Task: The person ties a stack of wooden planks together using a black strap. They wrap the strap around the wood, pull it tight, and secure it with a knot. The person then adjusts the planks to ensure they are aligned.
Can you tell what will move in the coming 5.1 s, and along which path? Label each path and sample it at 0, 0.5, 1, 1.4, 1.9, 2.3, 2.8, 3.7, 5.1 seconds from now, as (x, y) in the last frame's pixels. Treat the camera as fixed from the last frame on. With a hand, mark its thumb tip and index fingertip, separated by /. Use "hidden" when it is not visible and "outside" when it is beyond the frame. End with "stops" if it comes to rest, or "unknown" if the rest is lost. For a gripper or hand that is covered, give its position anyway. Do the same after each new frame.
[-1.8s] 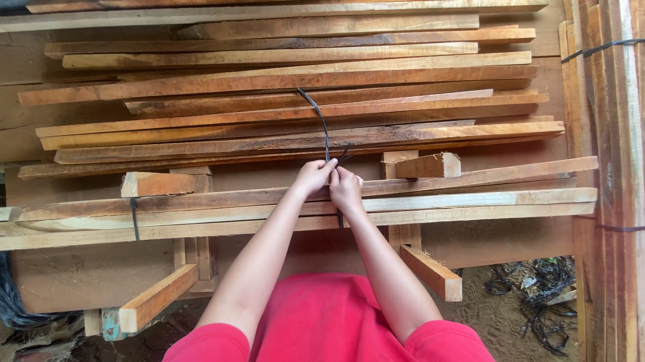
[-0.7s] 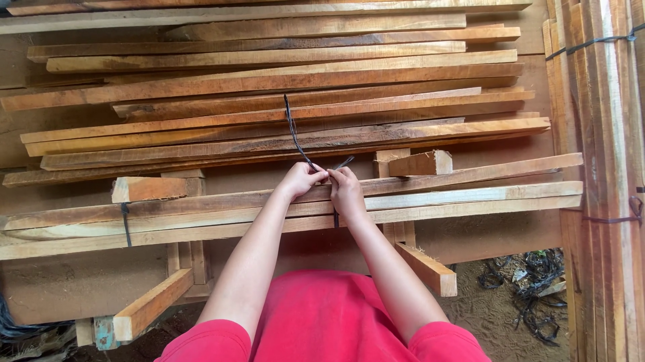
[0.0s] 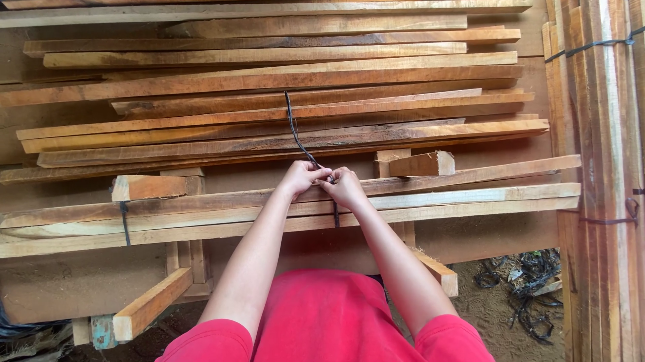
right hand: (322, 186)/(330, 187) (339, 180)/(336, 179) (337, 188)/(341, 197) (337, 205)/(338, 211) (345, 195)/(338, 197) (342, 181)/(335, 203) (336, 187)/(328, 200) (337, 200)/(334, 213) (337, 200)/(337, 216)

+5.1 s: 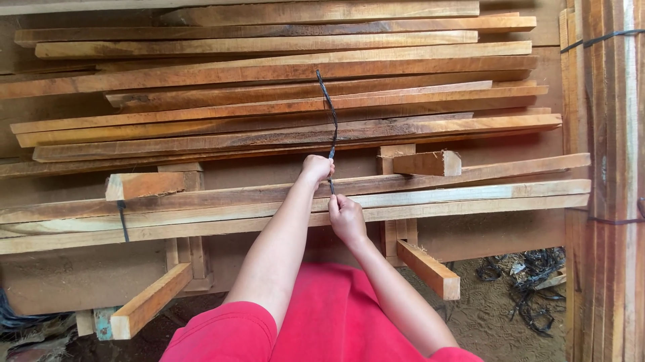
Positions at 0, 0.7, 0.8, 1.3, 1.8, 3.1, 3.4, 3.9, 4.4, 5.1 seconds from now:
black strap: (331, 183) (332, 187) (331, 186) (331, 184) (332, 179) (327, 167) (329, 171) stops
left hand: (330, 161)/(334, 167) (334, 176)/(334, 182) (336, 177)/(336, 184) (330, 165)/(332, 174) (330, 169)/(332, 176) (314, 161)/(331, 149) (318, 172)/(324, 170) (329, 181)/(331, 173) (328, 174)/(328, 173) (327, 174)/(327, 174)
right hand: (333, 198)/(334, 214) (332, 199)/(331, 213) (331, 199)/(330, 212) (333, 199)/(332, 213) (341, 182)/(331, 192) (327, 170)/(318, 176) (326, 172)/(323, 180) (329, 172)/(328, 180) (330, 180)/(331, 173) (327, 183)/(335, 190)

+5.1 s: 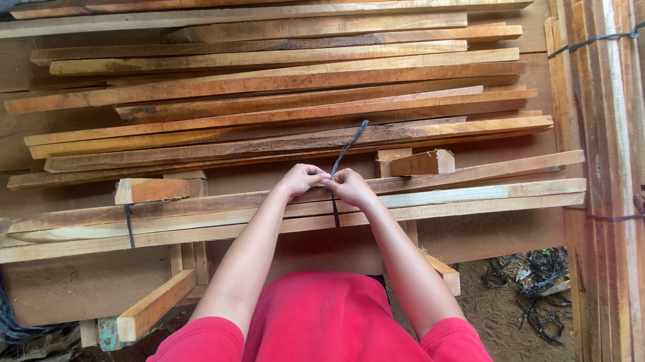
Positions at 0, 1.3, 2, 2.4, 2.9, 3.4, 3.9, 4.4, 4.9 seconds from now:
black strap: (332, 178) (332, 186) (332, 189) (332, 189) (331, 188) (330, 185) (328, 191) (325, 182) (325, 182)
left hand: (326, 178)/(327, 177) (331, 166)/(326, 172) (334, 164)/(331, 173) (330, 164)/(329, 170) (330, 167)/(329, 172) (327, 169)/(329, 174) (325, 163)/(324, 173) (283, 220)/(263, 188) (285, 234)/(269, 192)
right hand: (326, 185)/(334, 193) (344, 197)/(343, 199) (339, 199)/(338, 194) (338, 196)/(336, 194) (335, 197)/(331, 204) (340, 193)/(331, 192) (337, 201)/(333, 199) (316, 240)/(324, 185) (326, 236)/(322, 187)

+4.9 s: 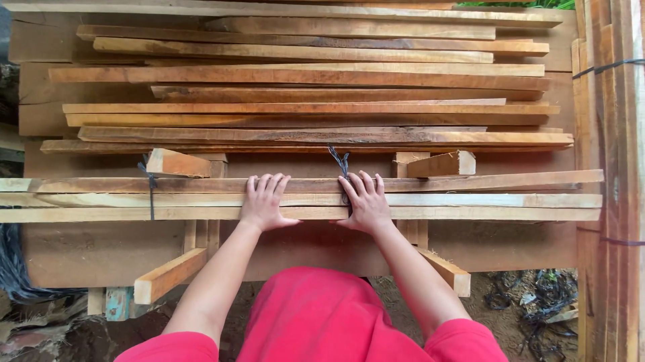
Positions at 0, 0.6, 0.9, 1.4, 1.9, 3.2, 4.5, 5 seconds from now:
bundle of wooden planks: (301, 199) (296, 198) (296, 198) (291, 195) (294, 195) (301, 207) (299, 233) (299, 231)
left hand: (298, 220)/(288, 175) (295, 217)/(285, 173) (298, 216)/(287, 172) (297, 219)/(287, 174) (298, 220)/(288, 175) (300, 229)/(293, 192) (268, 242)/(258, 208) (259, 235)/(257, 209)
right hand: (338, 226)/(340, 176) (337, 223)/(338, 174) (339, 223)/(339, 173) (331, 222)/(337, 174) (332, 220)/(339, 174) (302, 217)/(315, 184) (306, 247)/(316, 214) (307, 244)/(319, 212)

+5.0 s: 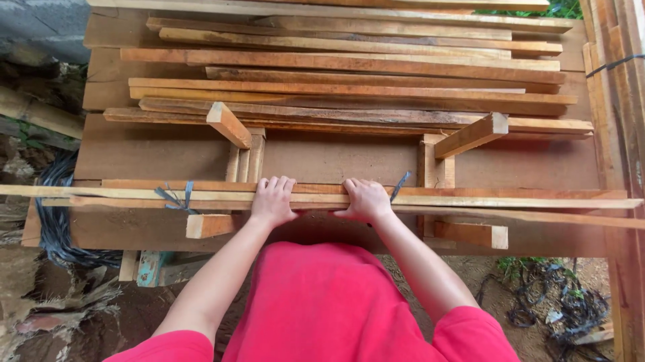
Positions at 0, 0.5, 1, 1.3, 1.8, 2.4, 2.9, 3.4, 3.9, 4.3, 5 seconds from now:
bundle of wooden planks: (332, 198) (333, 196) (332, 193) (334, 190) (335, 172) (328, 170) stops
left hand: (290, 208)/(292, 181) (291, 208)/(294, 175) (310, 211)/(307, 227) (281, 207)/(281, 217) (286, 153)/(287, 173) (270, 165)/(281, 173) (271, 159)/(281, 170) (273, 158)/(283, 169) (271, 154)/(282, 169) (271, 158)/(282, 170) (275, 162)/(286, 170)
right hand: (336, 216)/(349, 187) (336, 217)/(340, 174) (337, 212)/(346, 180) (337, 209)/(348, 177) (333, 173)/(345, 162) (346, 191)/(344, 149) (360, 195)/(354, 151) (357, 194)/(358, 144) (341, 196)/(348, 145) (345, 193)/(345, 145) (337, 166)/(349, 146)

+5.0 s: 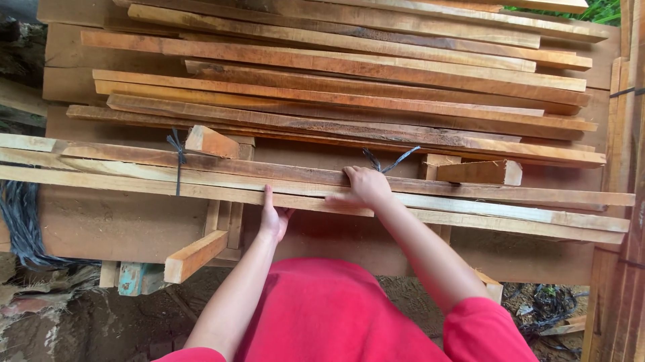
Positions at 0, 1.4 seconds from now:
right hand: (332, 197)/(346, 171) (343, 218)/(348, 167)

